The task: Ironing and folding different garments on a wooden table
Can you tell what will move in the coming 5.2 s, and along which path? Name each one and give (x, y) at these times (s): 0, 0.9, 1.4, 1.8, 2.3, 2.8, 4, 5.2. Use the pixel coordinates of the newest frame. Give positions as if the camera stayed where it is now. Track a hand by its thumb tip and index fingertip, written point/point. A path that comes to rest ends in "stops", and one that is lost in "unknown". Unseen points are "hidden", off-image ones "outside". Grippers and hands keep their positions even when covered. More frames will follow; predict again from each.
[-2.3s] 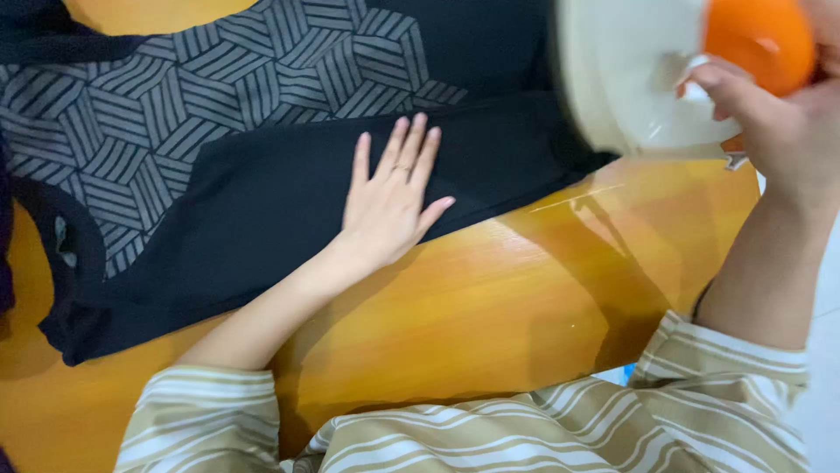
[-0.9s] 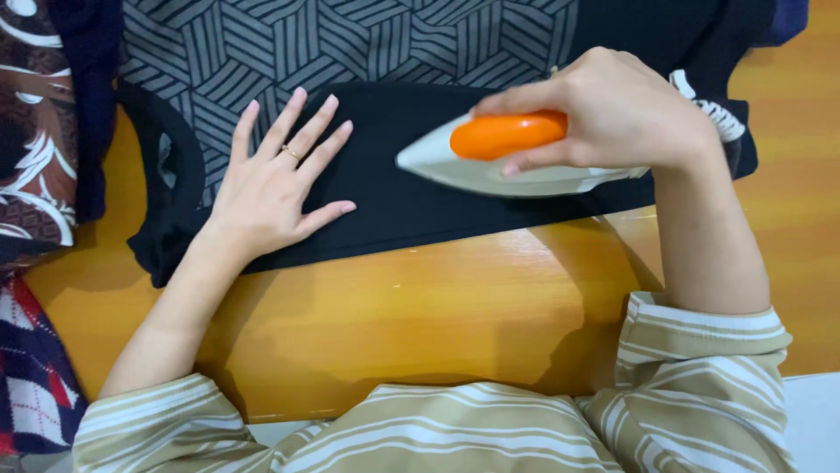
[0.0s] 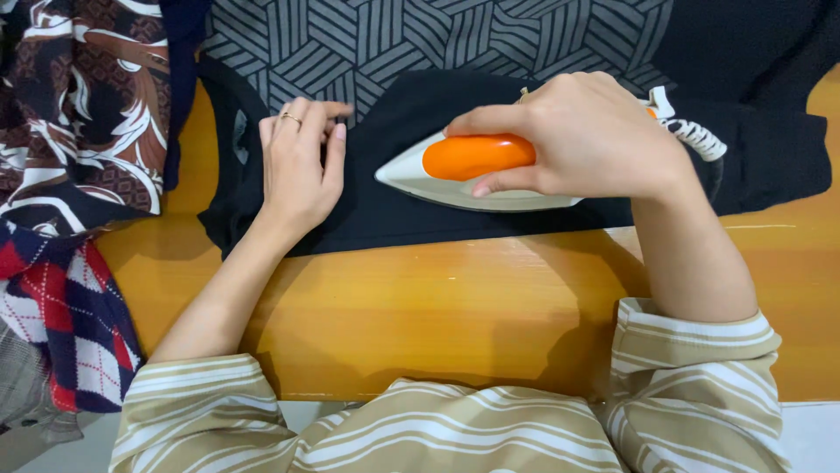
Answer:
white iron with orange handle: (505, 164) (462, 182) (529, 166) (612, 148) (755, 123) (765, 130) (532, 155) (436, 168)
black sweater with grey geometric pattern: (459, 92) (469, 86) (492, 80) (513, 79) (517, 70) (518, 78) (462, 78) (443, 83)
left hand: (337, 127)/(349, 116) (315, 119)/(340, 140) (329, 126)/(338, 144) (354, 137)/(338, 146) (349, 130)/(336, 137) (349, 129)/(336, 135) (341, 131)/(330, 137) (326, 123)/(329, 137)
right hand: (472, 198)/(455, 128) (430, 222)/(407, 154) (494, 205)/(470, 137) (567, 173)/(557, 101) (683, 147)/(680, 71) (699, 157)/(688, 87) (490, 187)/(479, 119) (402, 198)/(385, 125)

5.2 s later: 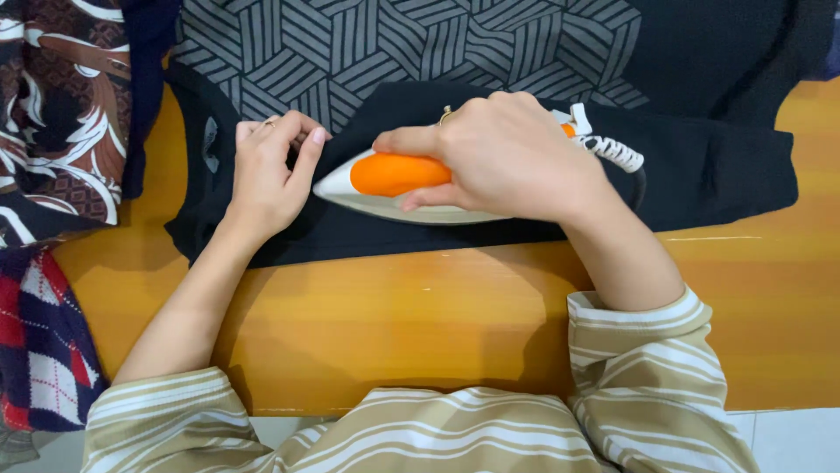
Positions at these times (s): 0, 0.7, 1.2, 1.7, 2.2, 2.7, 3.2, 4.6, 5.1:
white iron with orange handle: (433, 179) (516, 166) (632, 155) (808, 146) outside outside outside stops
black sweater with grey geometric pattern: (440, 92) (446, 87) (449, 90) (461, 102) (463, 98) (470, 95) (467, 84) (485, 123) (478, 110)
left hand: (320, 131)/(323, 145) (331, 146)/(319, 147) (329, 144)/(318, 143) (325, 143)/(315, 142) (317, 143)/(306, 143) (320, 137)/(315, 114) (399, 221)/(401, 137) outside unknown
right hand: (399, 211)/(380, 136) (486, 196)/(467, 122) (578, 170)/(581, 95) (728, 142)/(783, 123) outside outside unknown

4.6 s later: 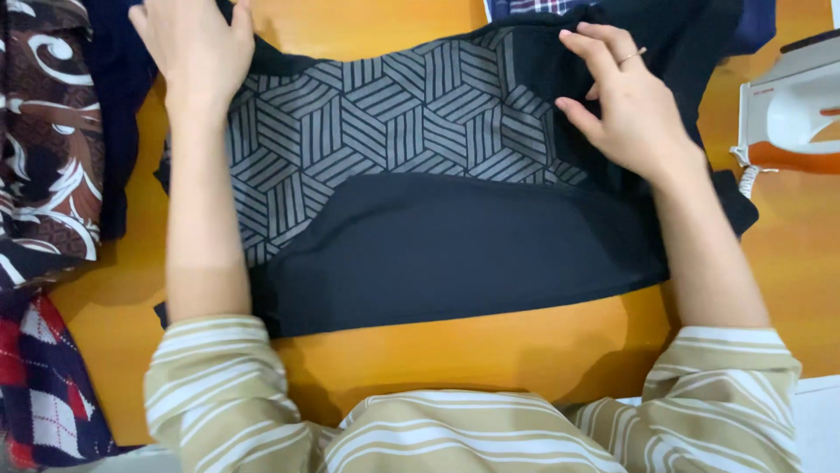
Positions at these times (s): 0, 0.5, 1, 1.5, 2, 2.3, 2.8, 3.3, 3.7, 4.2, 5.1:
black sweater with grey geometric pattern: (440, 177) (435, 164) (438, 167) (433, 164) (427, 178) (439, 205) (440, 209) (447, 231) (450, 225) (444, 231) (444, 230)
right hand: (564, 105)/(565, 40) (572, 85)/(575, 60) (602, 56)/(640, 5) (646, 35)/(673, 45) (632, 57)/(687, 11) (634, 118)/(676, 69) (672, 86)/(670, 83) (693, 153)/(680, 154) (726, 153)/(679, 154) (691, 148)/(661, 141) (743, 129)/(755, 118)

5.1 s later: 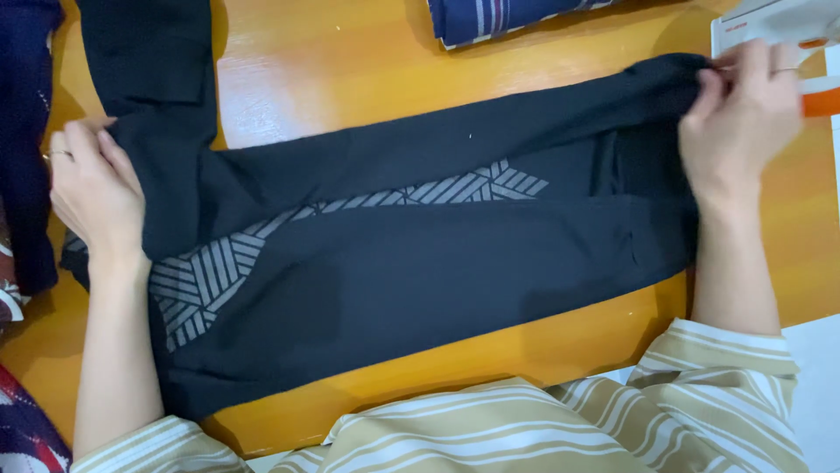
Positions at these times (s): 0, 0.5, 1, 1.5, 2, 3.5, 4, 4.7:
black sweater with grey geometric pattern: (407, 230) (400, 227) (413, 218) (401, 231) (416, 219) (398, 226) (401, 227) (386, 232)
left hand: (101, 134)/(94, 145) (75, 127)/(75, 109) (173, 115)/(129, 95) (296, 196)/(306, 142) (209, 265)/(231, 173) (156, 156)/(152, 171) (158, 154)/(146, 159) (327, 207)/(289, 129)
right hand: (712, 82)/(723, 70) (594, 118)/(594, 69) (506, 99)/(500, 80) (327, 97)/(302, 56) (743, 161)/(720, 153) (601, 138)/(642, 149) (613, 159)/(641, 195) (536, 153)/(544, 82)

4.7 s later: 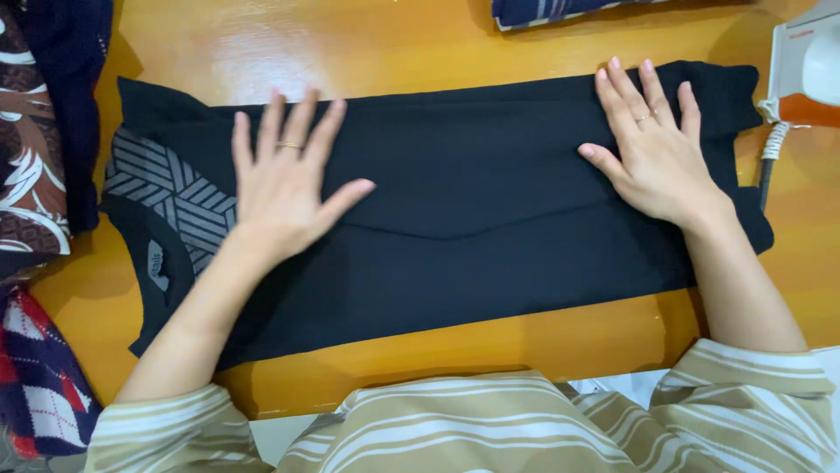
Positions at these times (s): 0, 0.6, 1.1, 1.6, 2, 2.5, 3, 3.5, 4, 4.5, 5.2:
white iron with orange handle: (807, 68) (807, 68) outside (651, 124) (490, 178) (476, 155) (473, 168) (473, 176) (481, 154) (551, 142) (514, 155)
left hand: (366, 185)/(336, 103) (233, 122)/(170, 85) (258, 129)/(235, 91) (254, 131)/(232, 93) (234, 129)/(207, 94) stops
right hand: (582, 148)/(598, 76) (832, 111)/outside outside unknown

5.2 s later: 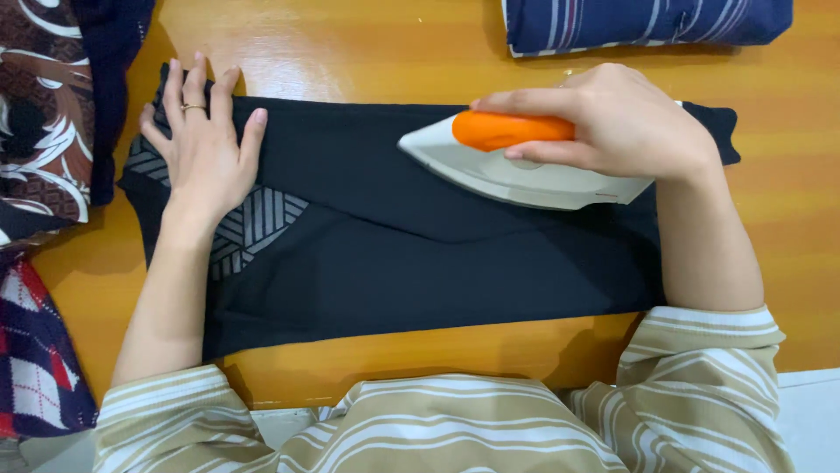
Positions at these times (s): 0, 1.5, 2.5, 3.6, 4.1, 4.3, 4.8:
white iron with orange handle: (538, 155) (440, 155) (523, 167) (598, 142) (639, 167) (571, 187) (419, 144)
left hand: (259, 111)/(235, 76) (208, 103)/(215, 64) (205, 101)/(215, 64) (202, 101)/(218, 67) (198, 102)/(213, 67) (198, 106)/(213, 69) (203, 107)/(216, 69)
right hand: (511, 157)/(479, 103) (399, 156)/(368, 104) (493, 165)/(464, 113) (562, 123)/(551, 66) (625, 162)/(608, 104) (538, 188)/(513, 131) (364, 130)/(351, 71)

